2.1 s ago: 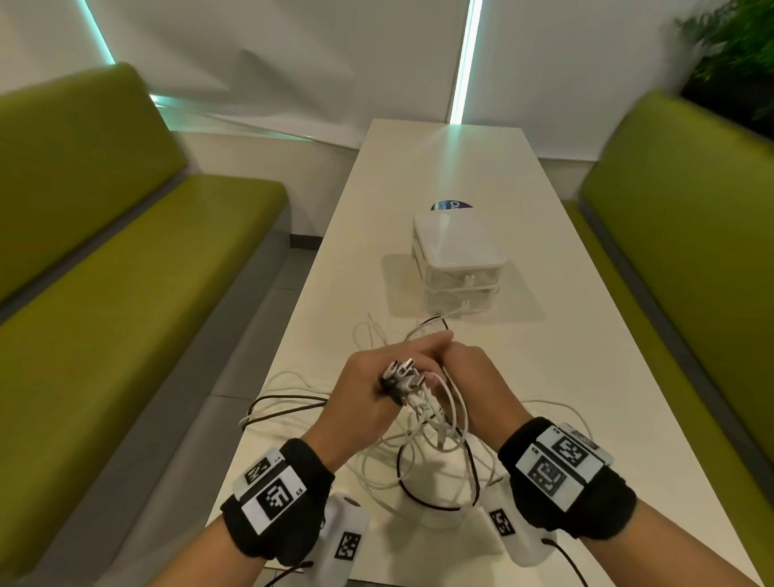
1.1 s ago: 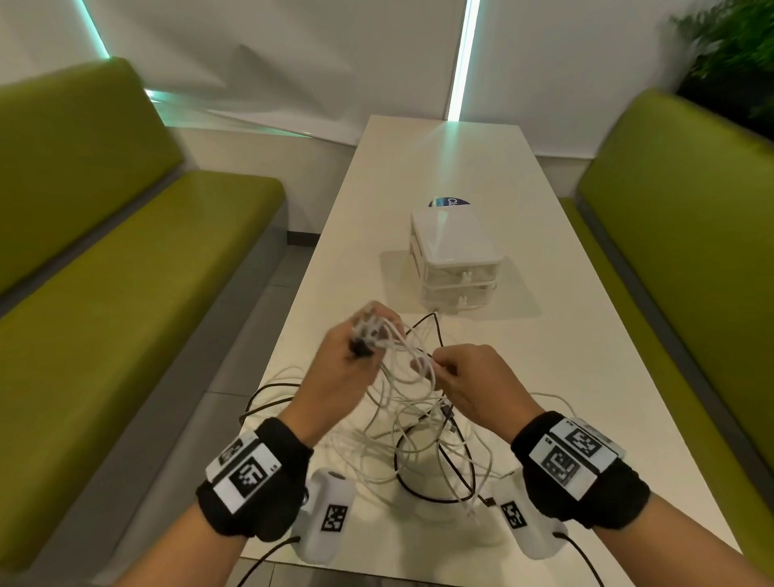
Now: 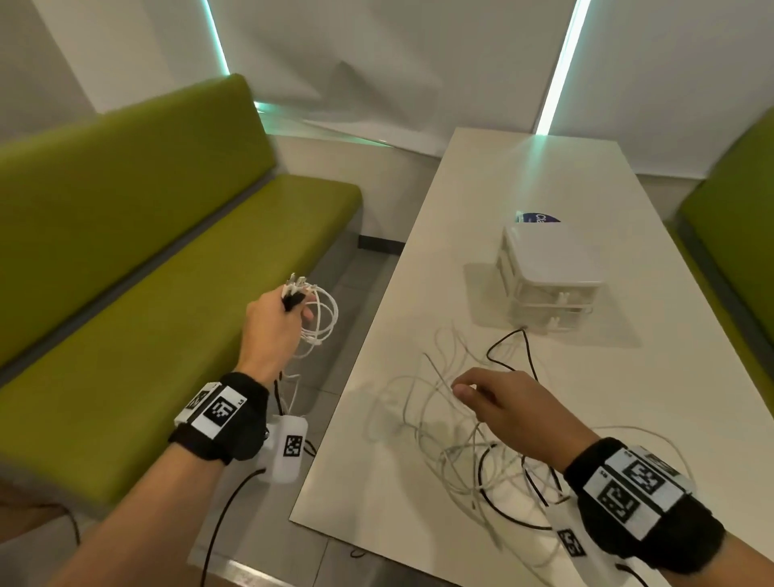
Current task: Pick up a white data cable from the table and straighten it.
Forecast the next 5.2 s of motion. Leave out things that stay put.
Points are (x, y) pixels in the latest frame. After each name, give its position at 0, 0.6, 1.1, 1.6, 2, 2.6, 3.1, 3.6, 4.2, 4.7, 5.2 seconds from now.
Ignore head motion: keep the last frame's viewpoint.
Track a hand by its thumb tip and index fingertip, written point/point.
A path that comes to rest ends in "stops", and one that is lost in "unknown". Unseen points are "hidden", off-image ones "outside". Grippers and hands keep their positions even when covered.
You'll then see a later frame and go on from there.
bunch of black and white cables: (293, 297) (297, 303) (300, 313) (300, 310) (355, 318) (446, 353) (487, 347) (495, 354) (494, 358) (440, 316) (447, 325)
white data cable: (319, 317) (333, 324) (317, 343) (315, 379) (361, 378) hidden hidden hidden hidden hidden hidden
white data cable: (447, 454) (447, 454) (447, 454) (447, 454) (447, 454) (465, 451) (511, 392) (508, 435) (501, 435) (495, 393) (499, 396)
left hand: (300, 293)/(312, 312) (315, 302)/(323, 318) (312, 312)/(307, 337) (308, 309)/(318, 309) (370, 317)/(380, 345) (464, 355)/(470, 394) (522, 344)/(502, 377) (536, 358)/(512, 383) (531, 355)/(533, 384) (467, 299)/(485, 345) (493, 331)/(491, 342)
right hand: (455, 385)/(450, 392) (462, 395)/(458, 404) (460, 397)/(455, 405) (454, 397)/(450, 404) (471, 395)/(466, 403) (467, 508)/(458, 493) (523, 358)/(523, 379) (524, 369)/(513, 365) (513, 382)/(543, 332) (510, 395)/(544, 431) (538, 406)/(591, 428)

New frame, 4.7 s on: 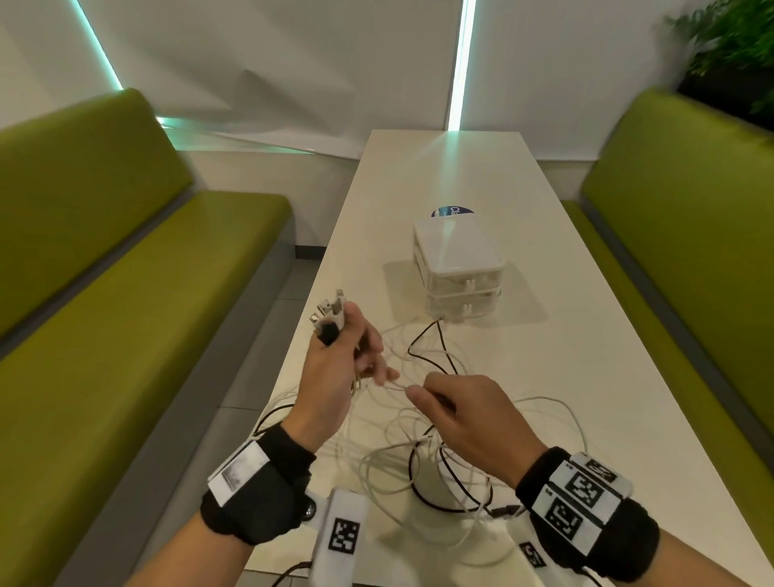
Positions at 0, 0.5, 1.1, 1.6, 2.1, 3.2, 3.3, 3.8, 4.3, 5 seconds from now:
bunch of black and white cables: (328, 323) (336, 331) (270, 301) (402, 359) (298, 315) (329, 340) (357, 355) (334, 354) (212, 346) (195, 360)
white data cable: (397, 390) (402, 392) (389, 318) (469, 344) (389, 349) (382, 295) (395, 315) (368, 334) (239, 322) (224, 399)
left hand: (353, 303)/(376, 346) (378, 330)/(384, 341) (298, 279)/(313, 314) (446, 351)/(439, 374) (320, 291)/(341, 308) (356, 324)/(362, 346) (389, 346)/(391, 355) (358, 351)/(332, 384) (227, 338)/(221, 367) (208, 356)/(196, 361)
right hand: (408, 390)/(443, 418) (439, 395)/(488, 407) (456, 356)/(483, 387) (422, 389)/(435, 393) (448, 357)/(487, 380) (448, 334)/(458, 359) (437, 336)/(449, 362) (404, 342)/(405, 356) (359, 370)/(360, 380) (287, 395)/(295, 404)

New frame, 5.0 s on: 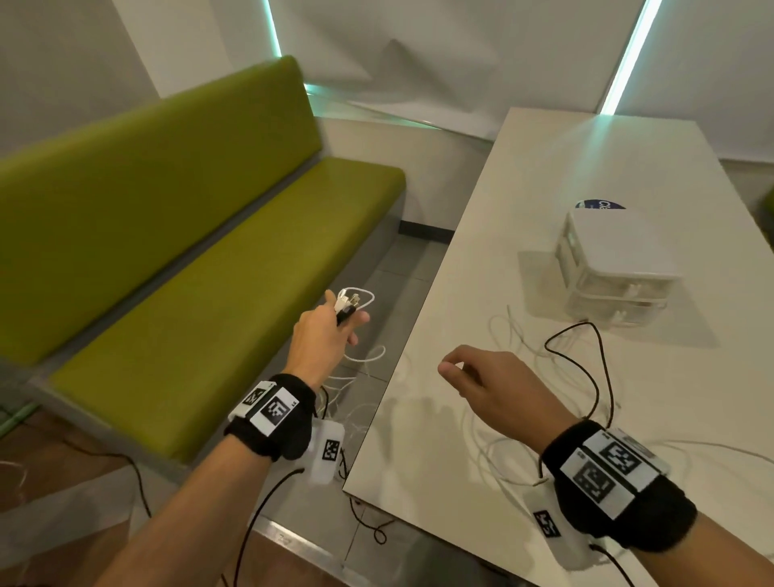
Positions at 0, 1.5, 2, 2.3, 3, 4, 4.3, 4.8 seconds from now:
bunch of black and white cables: (347, 310) (297, 312) (261, 297) (273, 292) (430, 322) (499, 360) (488, 346) (480, 335)
white data cable: (363, 351) (340, 295) (336, 328) (338, 325) hidden hidden hidden hidden
white data cable: (502, 454) hidden hidden hidden (532, 440) (527, 402) (516, 395) (507, 419)
left hand: (361, 309)/(346, 311) (318, 305)/(337, 305) (278, 284)/(300, 313) (287, 272)/(310, 315) (462, 318)/(452, 353) (519, 376)/(500, 403) (504, 357)/(489, 381) (507, 344)/(470, 360)
right hand: (441, 361)/(441, 372) (370, 304)/(365, 312) (380, 321)/(368, 298) (384, 344)/(376, 325) (557, 424)/(545, 422) (547, 405)/(530, 372) (530, 403)/(533, 379) (555, 390)/(555, 392)

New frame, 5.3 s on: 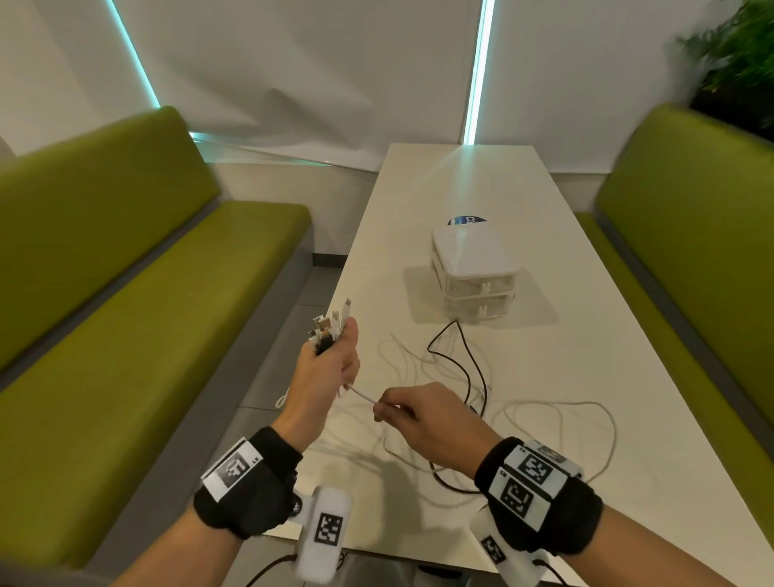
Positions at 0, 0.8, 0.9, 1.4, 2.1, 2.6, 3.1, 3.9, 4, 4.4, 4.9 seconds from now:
bunch of black and white cables: (325, 334) (372, 358) (400, 377) (281, 309) (294, 306) (400, 373) (296, 317) (354, 358) (356, 360) (344, 340) (303, 321)
white data cable: (365, 397) (384, 402) (411, 433) (370, 346) (390, 316) (438, 348) (361, 342) (393, 367) (392, 368) (382, 350) (348, 339)
black data cable: (469, 393) (469, 393) (469, 393) (469, 393) (469, 393) (469, 393) (469, 393) (413, 413) (408, 414) (386, 416) (407, 411)
left hand: (354, 317)/(338, 360) (399, 352)/(412, 361) (423, 379)/(410, 407) (301, 298)/(318, 312) (321, 304)/(334, 319) (428, 374)/(413, 393) (318, 307)/(323, 325) (381, 352)/(397, 353) (381, 355)/(397, 363) (370, 337)/(386, 346) (336, 308)/(354, 317)
right hand: (378, 400)/(379, 416) (396, 399)/(437, 416) (404, 395)/(424, 415) (440, 364)/(475, 396) (441, 357)/(468, 395) (410, 386)/(430, 401) (434, 374)/(451, 399) (410, 331)/(406, 358) (407, 332)/(399, 352) (376, 410)/(377, 383) (421, 400)/(417, 389)

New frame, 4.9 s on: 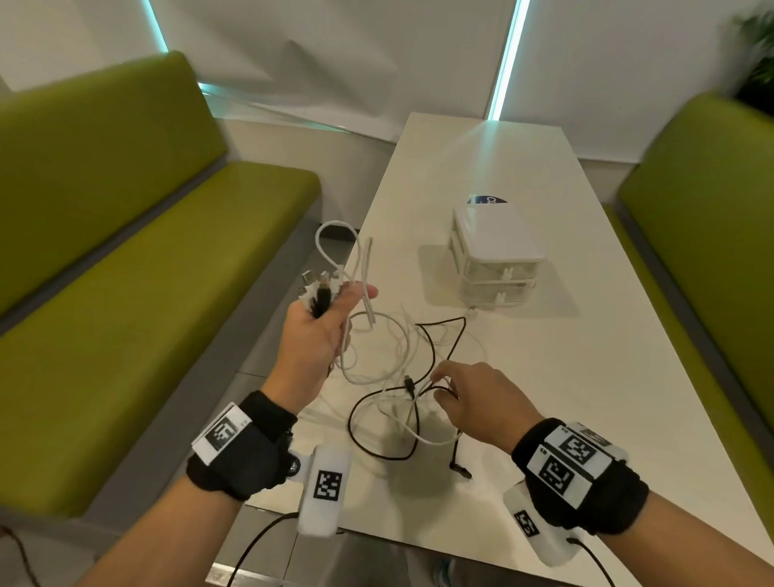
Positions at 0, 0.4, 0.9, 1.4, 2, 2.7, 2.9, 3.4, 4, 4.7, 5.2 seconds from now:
bunch of black and white cables: (319, 294) (314, 307) (222, 317) (209, 328) (322, 332) (398, 327) (407, 314) (378, 284) (438, 337) (408, 337) (350, 296)
white data cable: (366, 317) (361, 309) (266, 309) (227, 394) hidden hidden hidden hidden hidden hidden hidden
white data cable: (417, 424) (417, 424) (417, 424) (417, 424) (392, 412) (435, 338) (446, 316) (419, 326) (404, 321) (441, 344) (415, 337)
black data cable: (411, 393) (423, 407) stops
left hand: (356, 283)/(374, 294) (340, 302)/(318, 335) (246, 315)/(239, 343) (208, 337)/(214, 355) (332, 336)/(342, 357) (426, 325)/(395, 365) (433, 296)/(445, 325) (404, 271)/(425, 307) (474, 343)/(467, 361) (434, 331)/(432, 307) (376, 282)/(389, 308)
right hand: (435, 386)/(430, 374) (386, 374)/(395, 357) (291, 332)/(295, 327) (311, 368)/(315, 367) (401, 386)/(400, 388) (457, 341)/(458, 349) (467, 319)/(467, 328) (441, 345)/(435, 368) (461, 352)/(477, 384) (461, 374)/(486, 408) (463, 371)/(468, 392)

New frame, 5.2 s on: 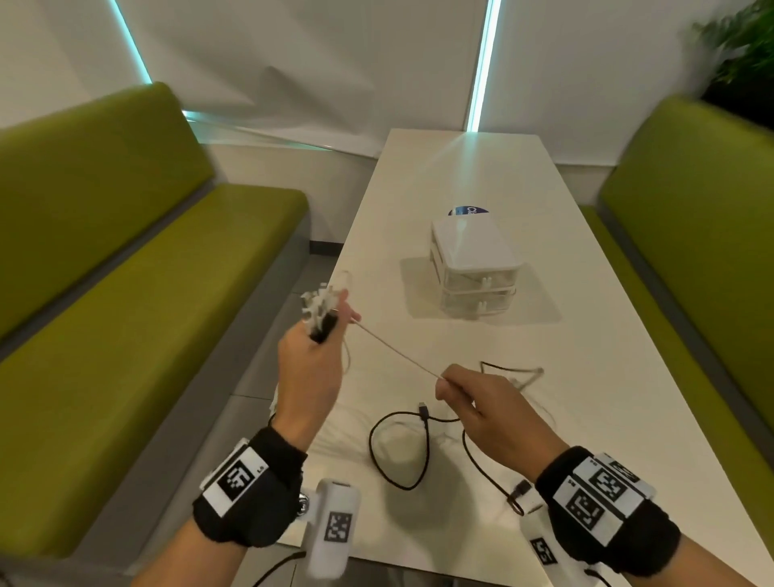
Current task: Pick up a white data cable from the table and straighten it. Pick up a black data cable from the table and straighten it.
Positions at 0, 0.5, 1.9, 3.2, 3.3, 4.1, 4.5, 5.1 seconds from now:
bunch of black and white cables: (321, 316) (374, 360) (204, 334) (284, 343) (291, 339) (355, 369) (248, 319) (298, 339)
white data cable: (397, 351) (412, 346) (243, 383) hidden hidden hidden hidden hidden
black data cable: (435, 424) (435, 424) (430, 429) (425, 432) (422, 425) (453, 391) (400, 412) (408, 428)
left hand: (345, 301)/(361, 325) (399, 358)/(404, 344) (222, 325)/(235, 328) (299, 334)/(315, 353) (309, 330)/(326, 351) (391, 367)/(392, 389) (276, 305)/(300, 329) (325, 331)/(337, 352)
right hand: (440, 384)/(447, 405) (446, 362)/(431, 361) (393, 405)/(377, 399) (398, 424)/(406, 425) (395, 401)/(400, 401) (385, 404)/(372, 348) (394, 393)/(393, 399) (383, 398)/(391, 419)

